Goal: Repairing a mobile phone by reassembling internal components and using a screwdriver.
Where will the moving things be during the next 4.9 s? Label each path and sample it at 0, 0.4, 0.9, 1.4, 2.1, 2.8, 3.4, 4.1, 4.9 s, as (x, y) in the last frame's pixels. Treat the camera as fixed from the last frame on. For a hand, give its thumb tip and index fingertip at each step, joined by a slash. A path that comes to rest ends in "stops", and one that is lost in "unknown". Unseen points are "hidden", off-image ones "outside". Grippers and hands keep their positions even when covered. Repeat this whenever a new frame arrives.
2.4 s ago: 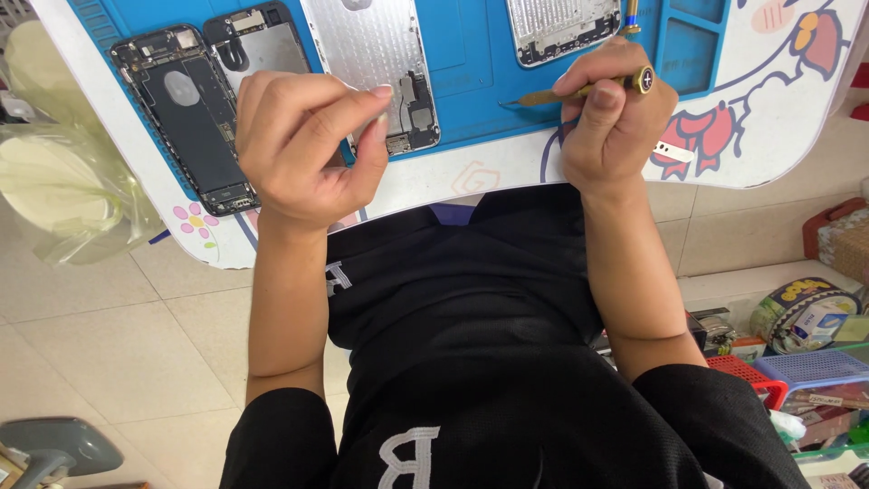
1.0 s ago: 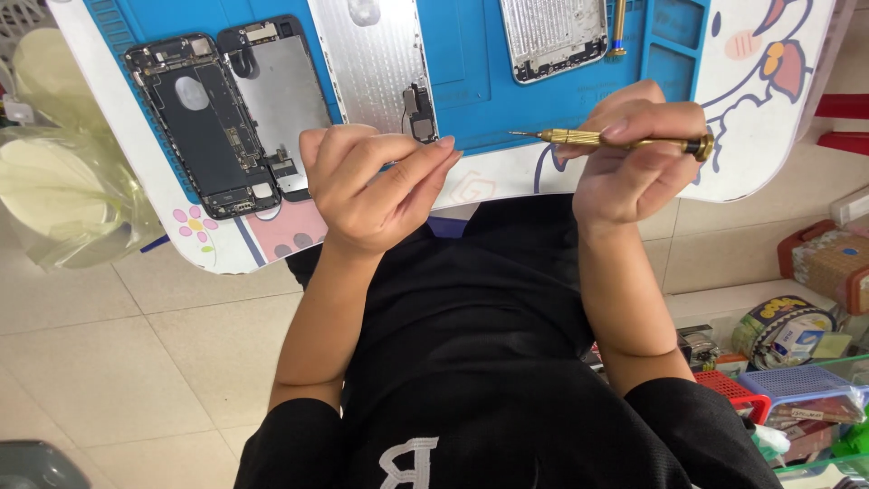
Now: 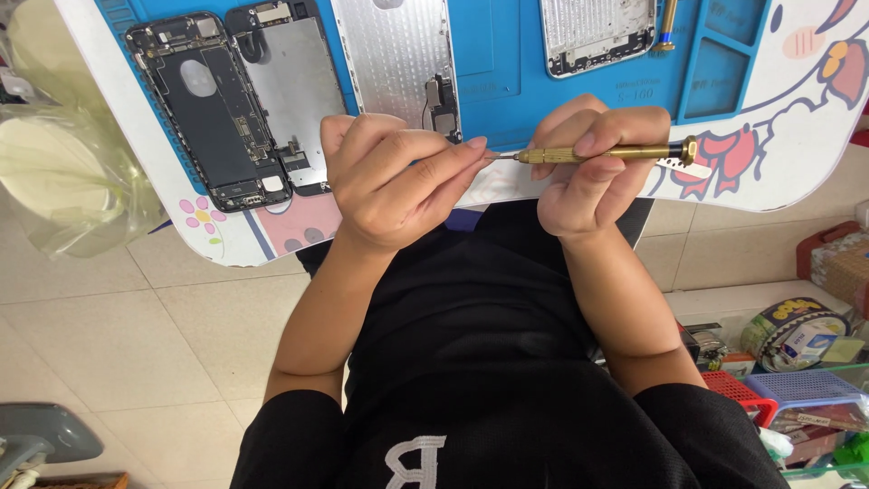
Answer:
gold precision screwdriver: (600, 153) (594, 150) (588, 148) (594, 139) (543, 62) (520, 74) (543, 50) (512, 55) (494, 71)
left hand: (497, 154)/(480, 148) (496, 149)/(479, 150) (492, 148)/(477, 150) (494, 156)/(470, 130) (418, 152)/(410, 110) (428, 136)/(425, 105) (427, 141)/(428, 115) stops
right hand: (607, 167)/(595, 137) (600, 165)/(588, 135) (591, 162)/(579, 132) (599, 154)/(586, 125) (551, 65)/(523, 61) (492, 79)/(484, 67) (508, 51)/(511, 53) (467, 75)/(488, 64) (450, 95)/(478, 78)

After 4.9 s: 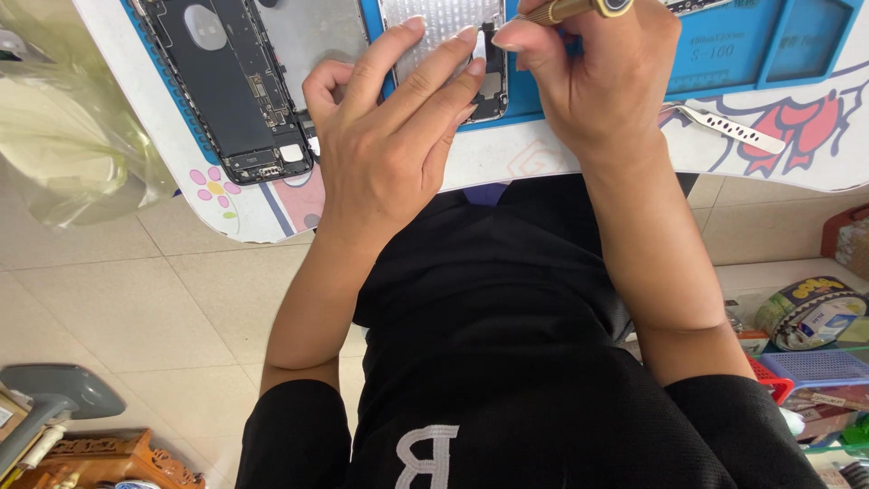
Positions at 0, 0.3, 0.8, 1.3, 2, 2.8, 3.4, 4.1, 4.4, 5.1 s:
gold precision screwdriver: (563, 9) (537, 36) (539, 40) (541, 44) hidden hidden hidden (530, 19) (578, 37) (687, 40)
left hand: (465, 102)/(477, 66) (466, 101)/(475, 70) (460, 102)/(472, 71) (466, 106)/(474, 73) (463, 114)/(471, 81) (460, 111)/(467, 81) (460, 106)/(469, 79) (462, 108)/(473, 79) (462, 110)/(468, 85) (462, 115)/(472, 64)
right hand: (508, 40)/(540, 19) (490, 51)/(512, 27) (525, 45)/(565, 4) (518, 56)/(566, 34) (498, 61)/(565, 37) (492, 64)/(574, 48) (517, 33)/(592, 20) (504, 35)/(589, 29) (527, 61)/(542, 35) (656, 21)/(672, 4)

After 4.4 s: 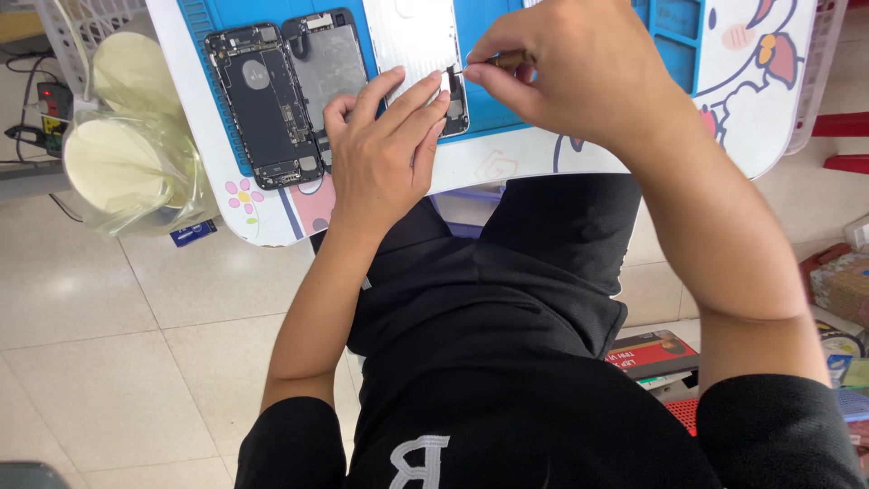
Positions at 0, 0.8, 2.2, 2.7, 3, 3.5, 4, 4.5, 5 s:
gold precision screwdriver: (508, 60) (580, 68) (577, 91) (575, 97) (573, 100) (570, 102) (569, 102) (571, 101) (561, 85)
left hand: (440, 120)/(443, 103) (440, 127)/(444, 91) (493, 106)/(493, 99) (500, 113)/(486, 108) (498, 113)/(484, 113) (499, 115)/(482, 115) (499, 116)/(482, 114) (501, 121)/(483, 114) (421, 110)/(430, 81)
right hand: (479, 76)/(486, 61) (560, 59)/(566, 47) (559, 98)/(547, 91) (560, 107)/(549, 95) (562, 110)/(549, 96) (559, 113)/(548, 98) (555, 114)/(546, 98) (561, 111)/(544, 99) (530, 89)/(548, 73)

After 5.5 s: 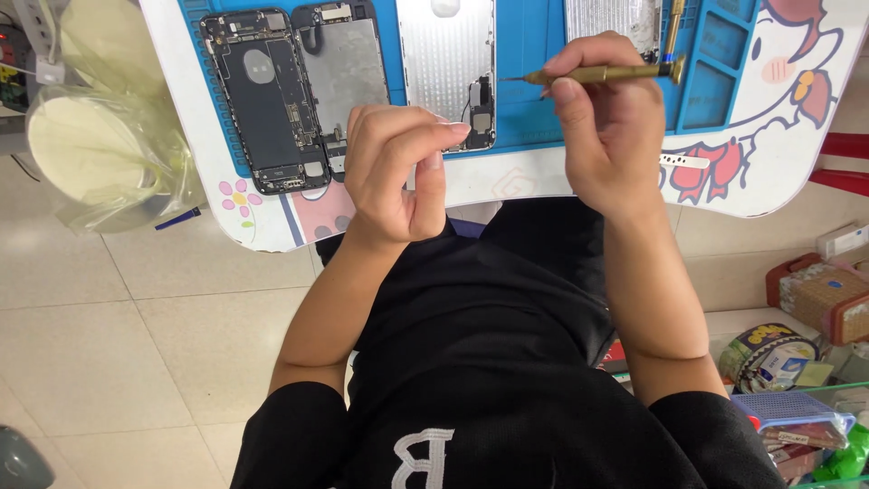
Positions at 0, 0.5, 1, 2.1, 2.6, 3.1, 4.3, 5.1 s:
gold precision screwdriver: (600, 73) (544, 104) (526, 112) (520, 113) (512, 116) (537, 92) (591, 102) (589, 107)
left hand: (435, 146)/(453, 130) (443, 144)/(465, 125) (448, 143)/(468, 123) (451, 144)/(470, 123) (465, 127)/(475, 101) (439, 131)/(466, 102) (506, 134)/(488, 119) (501, 133)/(486, 126)
right hand: (554, 83)/(557, 66) (500, 98)/(501, 98) (482, 104)/(492, 97) (475, 107)/(490, 101) (471, 109)/(488, 99) (482, 102)/(498, 95) (548, 119)/(546, 96) (546, 126)/(544, 104)

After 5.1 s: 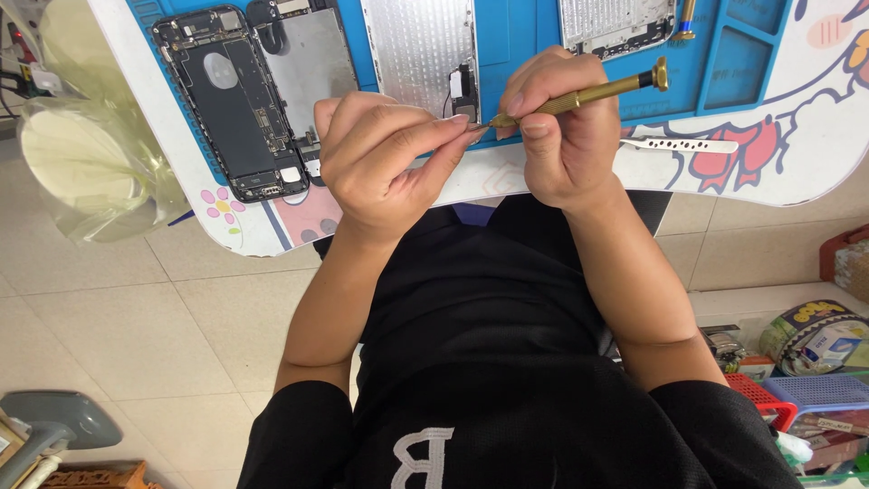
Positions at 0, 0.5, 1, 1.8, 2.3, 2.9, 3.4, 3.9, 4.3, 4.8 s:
gold precision screwdriver: (576, 98) (579, 95) (575, 96) (572, 94) (567, 94) (569, 91) (565, 89) (568, 88) (554, 90) (515, 89)
left hand: (481, 129)/(459, 124) (488, 134)/(456, 114) (475, 125)/(457, 126) (480, 130)/(452, 121) (472, 126)/(453, 125) (478, 126)/(446, 98) (468, 121)/(449, 122) (470, 121)/(449, 122) (417, 140)/(420, 102) (405, 127)/(418, 89)
right hand: (525, 122)/(526, 95) (528, 117)/(527, 93) (528, 117)/(526, 93) (526, 115)/(526, 92) (524, 113)/(523, 89) (522, 110)/(523, 88) (517, 108)/(519, 84) (519, 106)/(521, 84) (502, 100)/(510, 81) (468, 93)/(478, 90)

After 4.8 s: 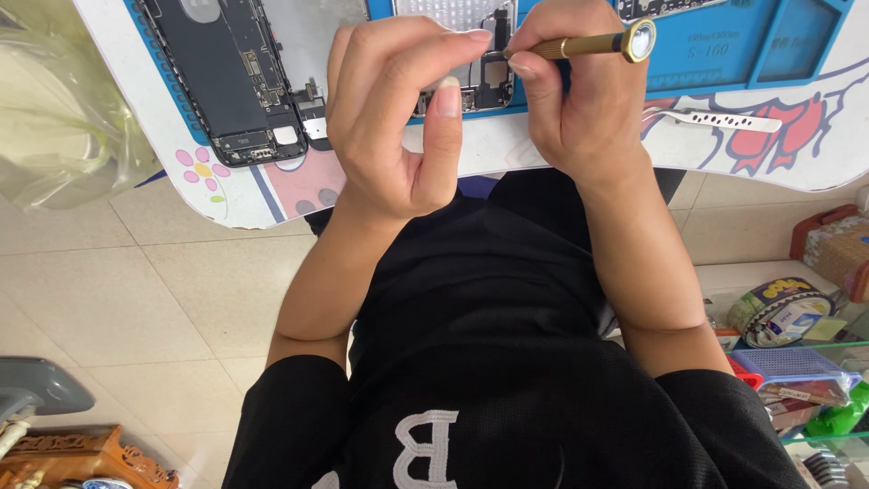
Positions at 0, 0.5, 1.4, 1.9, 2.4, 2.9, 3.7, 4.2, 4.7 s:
gold precision screwdriver: (577, 46) (571, 52) (563, 59) (558, 56) (559, 55) (554, 60) (583, 37) (599, 26) (604, 24)
left hand: (454, 86)/(474, 38) (440, 107)/(469, 40) (437, 110)/(472, 42) (434, 89)/(470, 35) (440, 86)/(488, 36) (434, 84)/(489, 43) (437, 90)/(486, 35) (505, 93)/(494, 48) (512, 81)/(497, 70)
right hand: (519, 48)/(530, 45) (512, 54)/(524, 50) (509, 64)/(518, 57) (501, 66)/(518, 55) (507, 64)/(519, 50) (505, 69)/(516, 57) (522, 55)/(529, 48) (575, 36)/(573, 34) (561, 34)/(567, 37)

